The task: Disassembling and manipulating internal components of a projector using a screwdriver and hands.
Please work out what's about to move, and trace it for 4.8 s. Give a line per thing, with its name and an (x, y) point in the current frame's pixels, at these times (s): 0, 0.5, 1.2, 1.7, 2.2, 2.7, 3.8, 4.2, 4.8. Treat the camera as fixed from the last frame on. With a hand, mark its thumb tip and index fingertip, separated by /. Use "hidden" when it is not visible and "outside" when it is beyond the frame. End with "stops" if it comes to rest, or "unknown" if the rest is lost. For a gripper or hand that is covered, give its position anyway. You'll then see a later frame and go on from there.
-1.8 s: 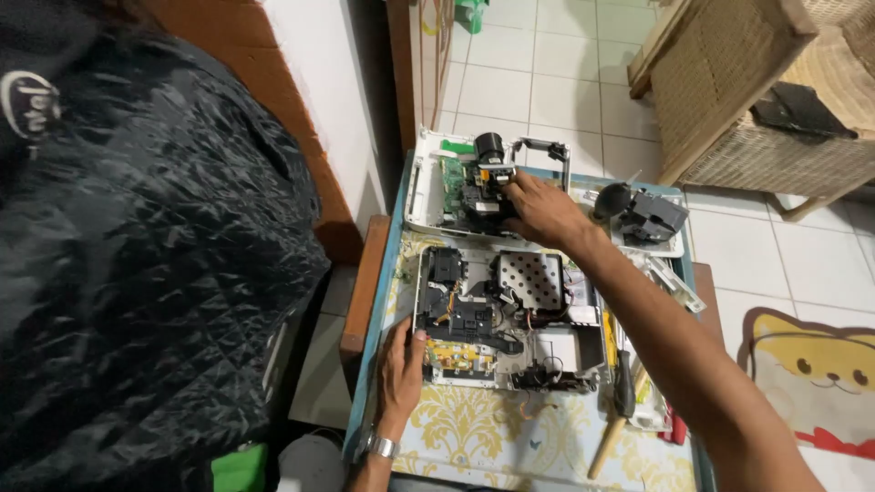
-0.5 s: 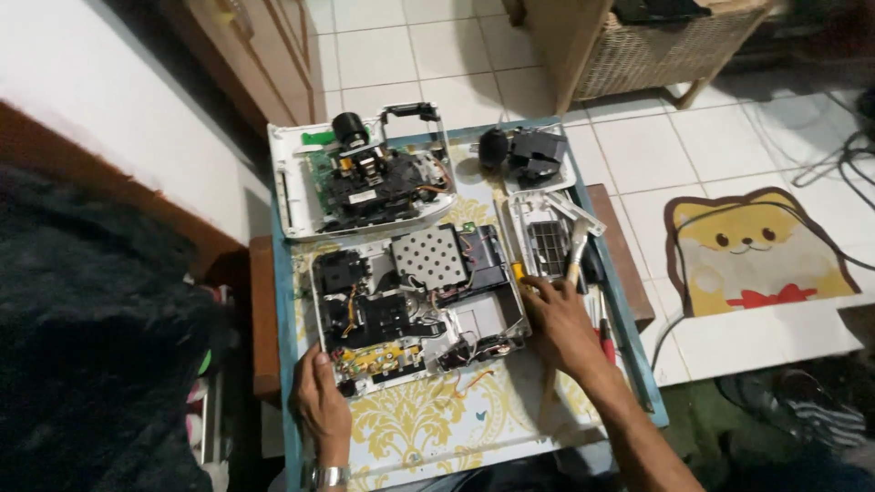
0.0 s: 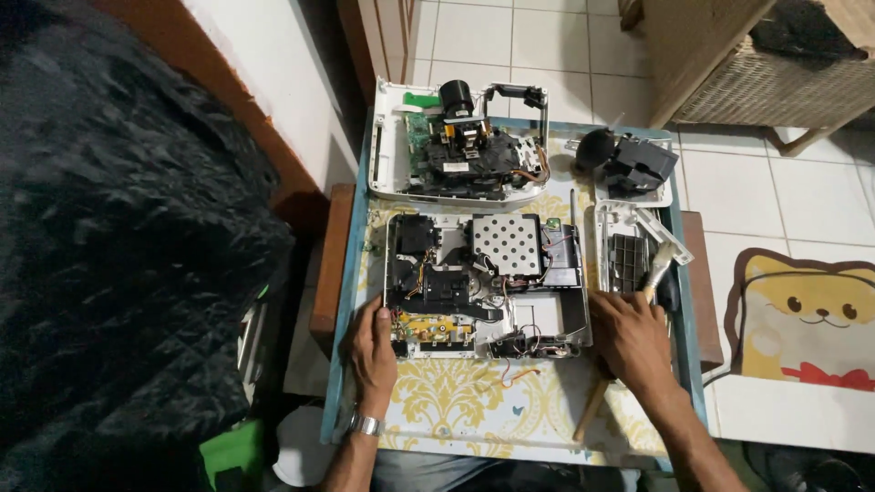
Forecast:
yellow-handled screwdriver: (581, 267) (579, 260) (674, 245) (523, 299) (505, 292) (505, 291) (494, 294) (504, 290) (497, 284)
left hand: (382, 314)/(384, 297) (381, 311)/(387, 297) (383, 316)/(385, 298) (443, 334)/(467, 297) (459, 338)/(487, 299) (458, 336)/(487, 305) (478, 300)/(484, 306) (489, 304)/(491, 303) (471, 309)/(477, 304)
right hand: (601, 322)/(589, 289) (596, 312)/(593, 310) (690, 254)/(720, 246) (524, 302)/(540, 273) (505, 301)/(509, 278) (490, 300)/(512, 282) (477, 309)/(487, 262) (480, 305)/(487, 295) (481, 300)/(482, 291)

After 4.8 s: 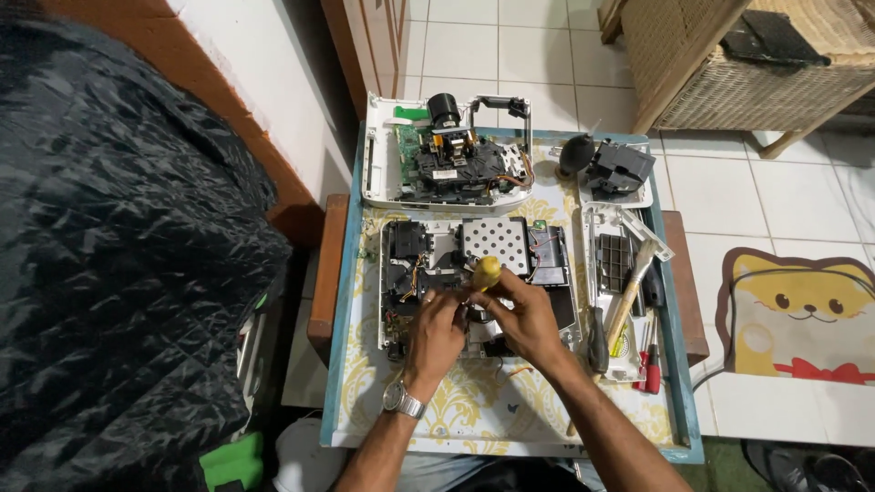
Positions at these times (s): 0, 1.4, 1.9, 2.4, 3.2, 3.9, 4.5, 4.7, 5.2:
yellow-handled screwdriver: (484, 277) (473, 268) (468, 275) (456, 281) hidden hidden hidden hidden (447, 251)
left hand: (463, 308)/(469, 303) (436, 325)/(452, 290) (435, 319)/(451, 293) (364, 330)/(362, 323) (371, 222)/(374, 216) (450, 285)/(457, 288) (454, 286)/(450, 305) (457, 281)/(451, 291) (436, 306)/(430, 280)
right hand: (471, 296)/(472, 288) (459, 273)/(471, 241) (454, 284)/(458, 254) (475, 295)/(466, 290) (473, 275)/(463, 255) (441, 274)/(445, 260) (431, 294)/(436, 259) (433, 280)/(448, 267) (455, 251)/(445, 216)

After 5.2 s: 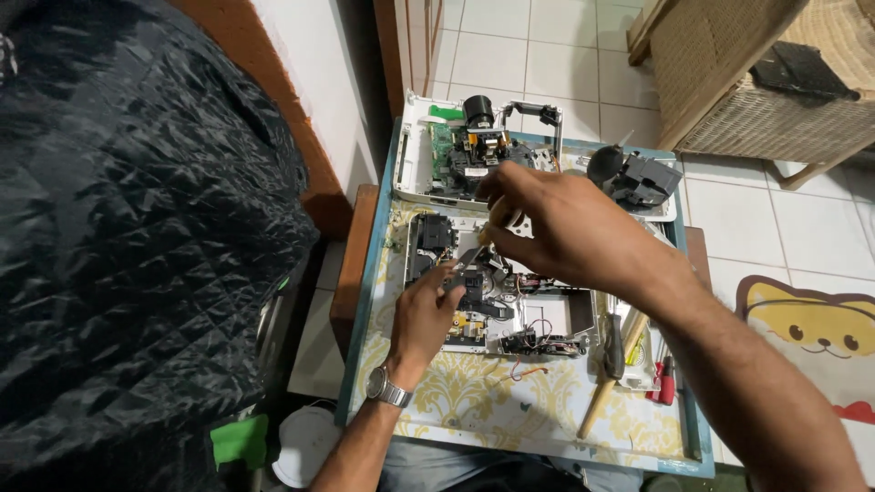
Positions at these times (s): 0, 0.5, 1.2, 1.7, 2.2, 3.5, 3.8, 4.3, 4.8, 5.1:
yellow-handled screwdriver: (489, 232) (513, 216) (512, 242) (510, 245) hidden (495, 234) (501, 256) (500, 255) (494, 243) (494, 259)
left hand: (462, 293)/(457, 269) (421, 265)/(421, 250) (406, 224)/(404, 225) (404, 216)/(401, 224) (390, 219)/(402, 213) (507, 267)/(502, 269) (499, 270)/(501, 271) (489, 260)/(489, 269) (508, 270)/(509, 273) (504, 259)/(490, 276)
right hand: (497, 232)/(490, 198) (515, 210)/(518, 185) (511, 244)/(512, 227) (515, 251)/(513, 235) (519, 265)/(493, 265) (506, 252)/(508, 234) (494, 271)/(485, 245) (491, 270)/(491, 250) (487, 261)/(499, 241) (511, 261)/(492, 256)

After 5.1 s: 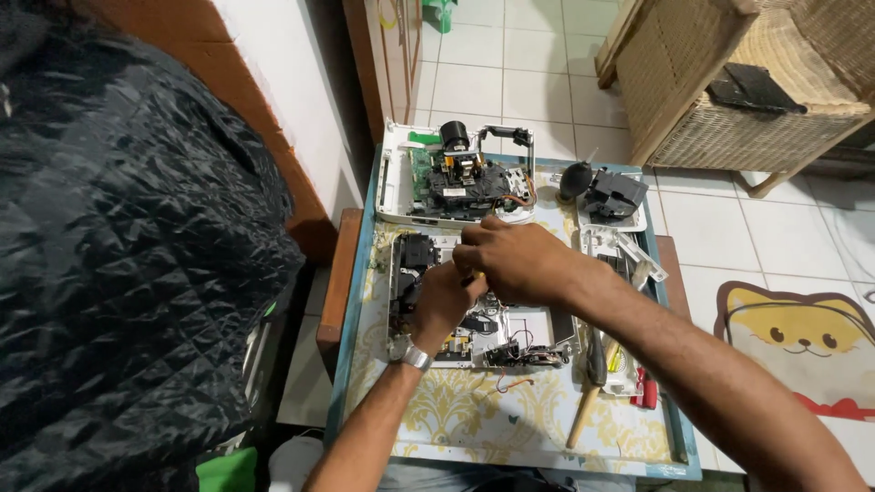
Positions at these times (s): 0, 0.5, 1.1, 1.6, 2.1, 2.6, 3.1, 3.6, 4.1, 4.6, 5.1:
yellow-handled screwdriver: (472, 273) (473, 259) (480, 255) (496, 249) (499, 243) (470, 215) (462, 218) (457, 209) (443, 202) (430, 220) (433, 219)
left hand: (484, 274)/(472, 291) (490, 280)/(484, 280) (461, 278)/(465, 275) (466, 299)/(463, 300) (467, 296)/(467, 299) (475, 287)/(468, 295) (476, 292)/(473, 305) (474, 288)/(475, 298) (379, 253)/(377, 254) (387, 235)/(379, 243) (431, 234)/(443, 232)
right hand: (487, 274)/(470, 270) (475, 270)/(475, 261) (480, 264)/(474, 246) (494, 252)/(489, 237) (495, 249)/(499, 229) (472, 230)/(476, 212) (462, 228)/(467, 212) (451, 216)/(457, 204) (430, 214)/(429, 201) (427, 223)/(423, 222) (430, 225)/(414, 194)

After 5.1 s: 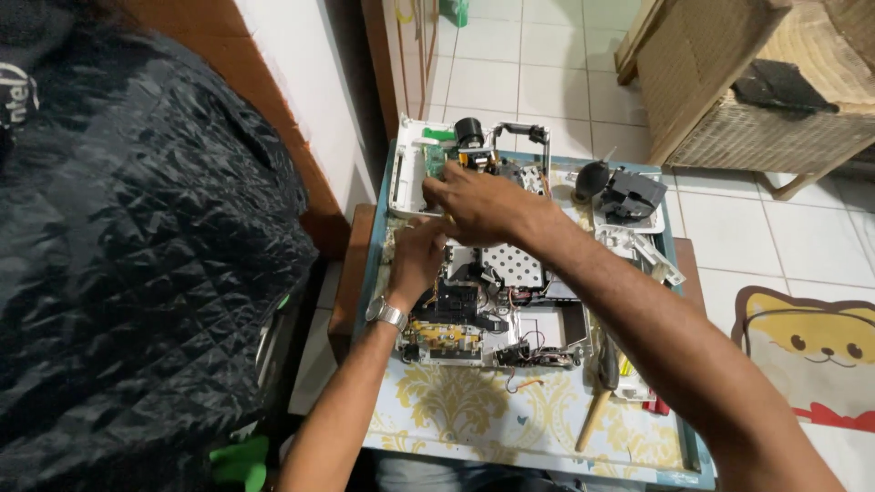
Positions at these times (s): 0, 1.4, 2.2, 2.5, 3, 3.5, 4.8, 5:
yellow-handled screwdriver: (447, 219) (470, 179) (487, 237) (490, 235) (495, 235) hidden hidden hidden
left hand: (445, 232)/(456, 231) (453, 231)/(452, 220) (402, 233)/(402, 233) (406, 232)/(396, 236) (417, 230)/(415, 231) (473, 260)/(478, 264) (479, 259)/(473, 275) (486, 262)/(474, 266)
right hand: (444, 224)/(429, 193) (462, 191)/(466, 163) (491, 235)/(488, 220) (490, 234)/(489, 219) (491, 236)/(491, 218) (480, 245)/(505, 237) (447, 267)/(466, 224) (470, 254)/(473, 239)

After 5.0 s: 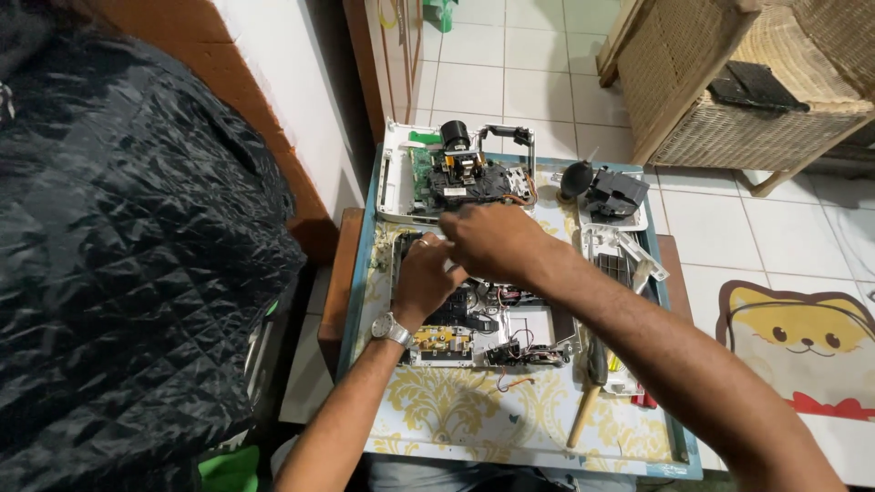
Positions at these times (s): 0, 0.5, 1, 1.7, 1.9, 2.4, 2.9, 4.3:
yellow-handled screwdriver: hidden hidden (461, 201) (447, 203) (459, 204) (481, 247) (482, 242) (463, 207)
left hand: (473, 263)/(461, 267) (474, 271)/(457, 261) (442, 258)/(451, 239) (409, 250)/(410, 238) (404, 262)/(406, 253) (402, 290)/(404, 288) (398, 290)/(402, 288) (420, 252)/(422, 239)
right hand: (456, 255)/(459, 240) (454, 248)/(456, 234) (450, 208)/(460, 184) (453, 194)/(458, 181) (466, 197)/(473, 181) (472, 249)/(479, 230) (474, 248)/(483, 228) (474, 200)/(479, 182)

